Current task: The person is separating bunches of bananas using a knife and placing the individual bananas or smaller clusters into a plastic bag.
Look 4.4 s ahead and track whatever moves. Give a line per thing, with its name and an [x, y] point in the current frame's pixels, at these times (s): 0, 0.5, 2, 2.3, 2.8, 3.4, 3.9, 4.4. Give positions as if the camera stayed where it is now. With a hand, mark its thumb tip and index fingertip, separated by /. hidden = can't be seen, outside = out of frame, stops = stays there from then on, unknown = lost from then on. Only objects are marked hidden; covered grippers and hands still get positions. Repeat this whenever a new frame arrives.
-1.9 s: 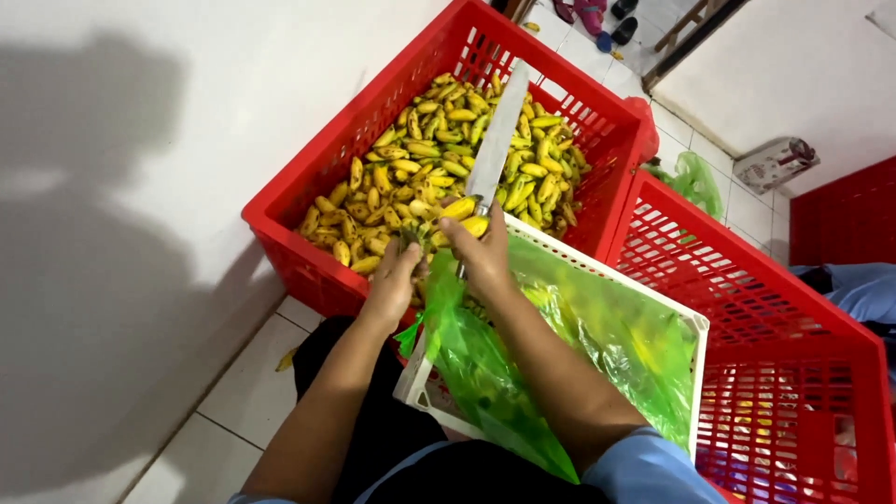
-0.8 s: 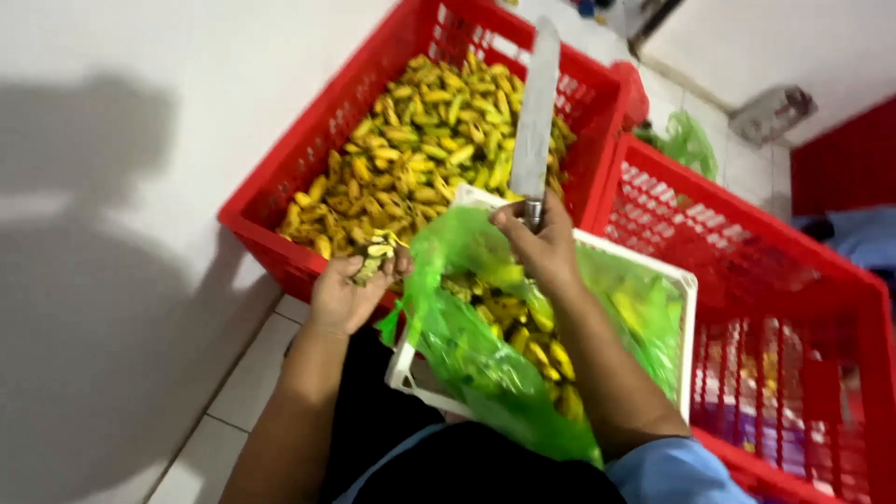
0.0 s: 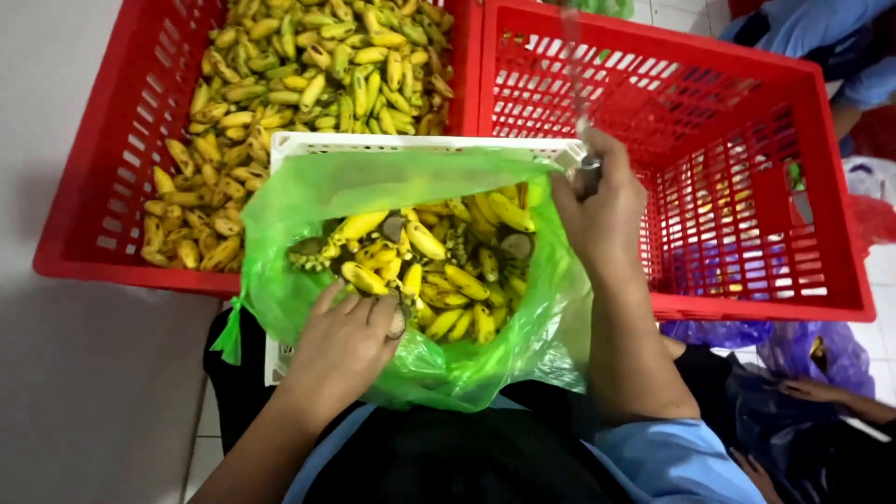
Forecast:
large steel knife: [578, 95] [640, 144] [718, 149] outside [482, 199] hidden hidden hidden
green plastic bag of bananas: [413, 273] [423, 273] [437, 258] [428, 257] stops
banana bunch with dried leaf: hidden [431, 251] [432, 220] [409, 192] [382, 211] [390, 202] [264, 124] [142, 97]
left hand: [397, 336]/[392, 303] [460, 315]/[443, 268] [432, 207]/[401, 210] [390, 160]/[387, 180] [346, 189]/[363, 178] [355, 196]/[364, 173] [216, 154]/[203, 114] [78, 96]/[106, 90]
right hand: [558, 181]/[587, 136] [610, 243]/[651, 190] [693, 280]/[711, 230] [707, 362]/[694, 303] [508, 253]/[512, 223] [489, 173]/[453, 145] [386, 86]/[348, 78] [224, 69]/[225, 77]

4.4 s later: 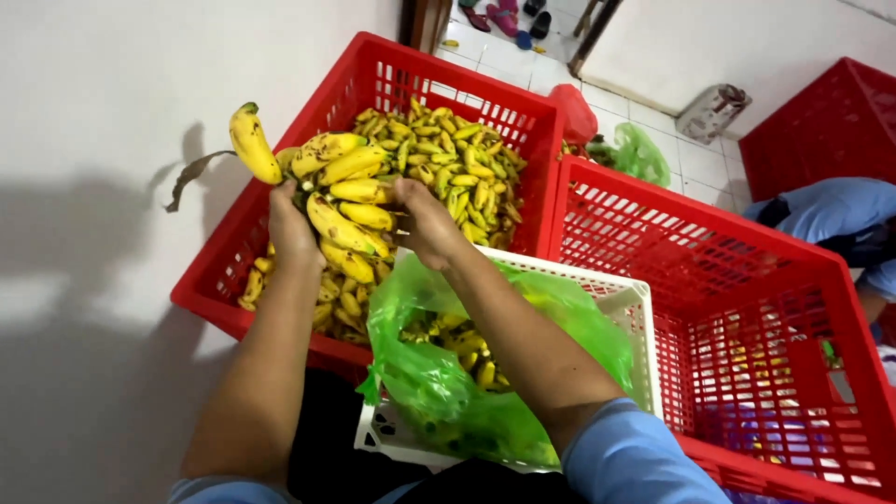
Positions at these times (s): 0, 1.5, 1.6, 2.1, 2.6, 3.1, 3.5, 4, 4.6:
banana bunch with dried leaf: [330, 189] [299, 187] [302, 182] [312, 187] [315, 195] [285, 190] [305, 178] [296, 175] [265, 174]
left hand: [295, 182]/[302, 179] [268, 189]/[272, 177] [282, 184]/[280, 164] [294, 190]/[287, 185] [282, 196]/[294, 206] [256, 186]/[259, 168] [269, 175]/[264, 163] [269, 175]/[266, 151] [239, 158]/[263, 157]
right hand: [398, 183]/[388, 185] [313, 255]/[335, 211] [309, 249]/[336, 210] [312, 248]/[324, 212] [340, 239]/[336, 225] [357, 230]/[368, 202] [364, 184]/[358, 183] [331, 224]/[344, 194] [371, 210]/[377, 191]

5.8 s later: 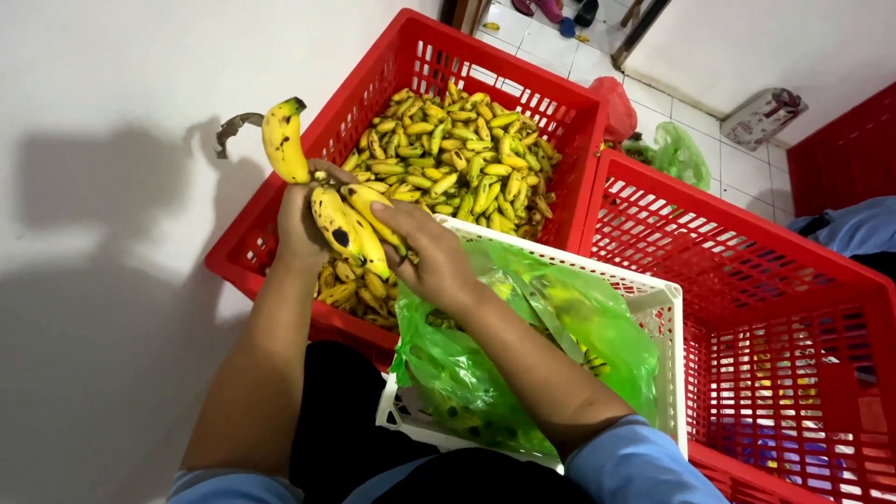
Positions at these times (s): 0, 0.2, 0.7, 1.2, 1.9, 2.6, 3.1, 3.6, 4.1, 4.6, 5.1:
banana bunch with dried leaf: [333, 207] [332, 207] [332, 200] [306, 187] [302, 187] [312, 200] [342, 194] [361, 196] [360, 174] [336, 164] [565, 363]
left hand: [326, 188]/[344, 178] [321, 197]/[342, 185] [311, 189]/[331, 177] [285, 197]/[280, 179] [286, 182]/[293, 169] [286, 203]/[276, 174] [317, 201]/[300, 183] [344, 193]/[349, 179] [337, 165]/[331, 148] [322, 169]/[330, 157] [551, 365]/[545, 371]
right hand: [382, 243]/[375, 207] [389, 238]/[379, 198] [393, 211]/[416, 163] [375, 223]/[408, 182] [394, 232]/[422, 210] [363, 276]/[402, 233] [387, 260]/[415, 233] [410, 268]/[428, 232] [410, 249]/[427, 216] [526, 314]/[523, 295] [580, 453]/[579, 395]

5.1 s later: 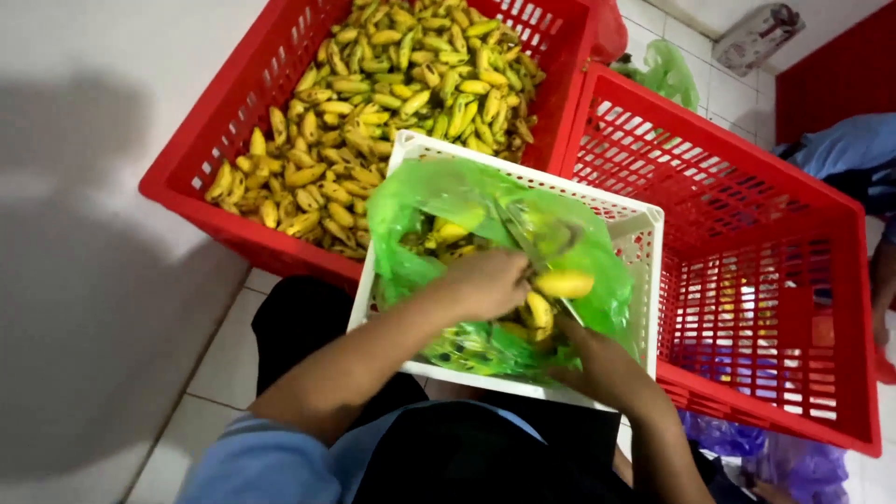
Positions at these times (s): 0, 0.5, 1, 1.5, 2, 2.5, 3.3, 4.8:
green plastic bag of bananas: [497, 273] [501, 262] [483, 245] [496, 251] stops
white plastic crate: [511, 276] [504, 270] [493, 269] [516, 285] [520, 290] [515, 281] [510, 283] [511, 271]
left hand: [524, 289]/[519, 296] [491, 325]/[487, 304] [468, 315]/[462, 310] [249, 163]/[256, 165] [297, 225]/[280, 218] [295, 193]/[287, 180] [322, 160]/[313, 150] [280, 117]/[250, 105]
right hand: [552, 376]/[553, 321] [564, 374]/[573, 379] [567, 365]/[582, 339] [561, 359]/[567, 345] [566, 366]/[573, 350] [568, 367]/[566, 343] [563, 357]/[568, 348] [562, 353]/[569, 344]

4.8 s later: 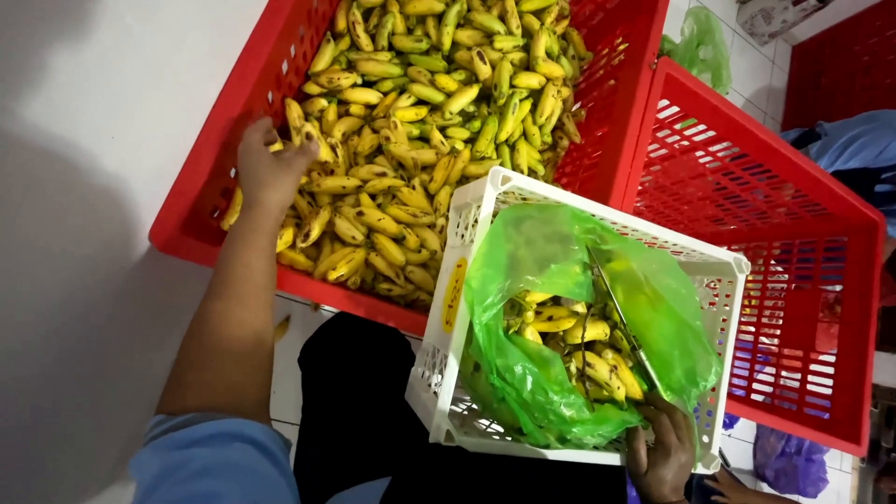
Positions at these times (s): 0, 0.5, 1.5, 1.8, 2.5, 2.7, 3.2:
large steel knife: [622, 326] [622, 326] [622, 326] [622, 326] [670, 334] [653, 366] [630, 469]
green plastic bag of bananas: [585, 329] [585, 329] [585, 329] [574, 326] [557, 342] [574, 333] [567, 362]
white plastic crate: [578, 325] [579, 324] [581, 321] [593, 331] [595, 339] stops
left hand: [314, 141]/[270, 119] [354, 213]/[328, 198] [491, 286]/[488, 293] [542, 445]/[563, 396] outside/[545, 425] [548, 463]/[565, 467] outside
right hand: [638, 425]/[638, 407] [640, 424]/[638, 408] [631, 419]/[640, 413] [673, 408]/[667, 404] [698, 390]/[689, 368] [652, 450]/[669, 409] outside

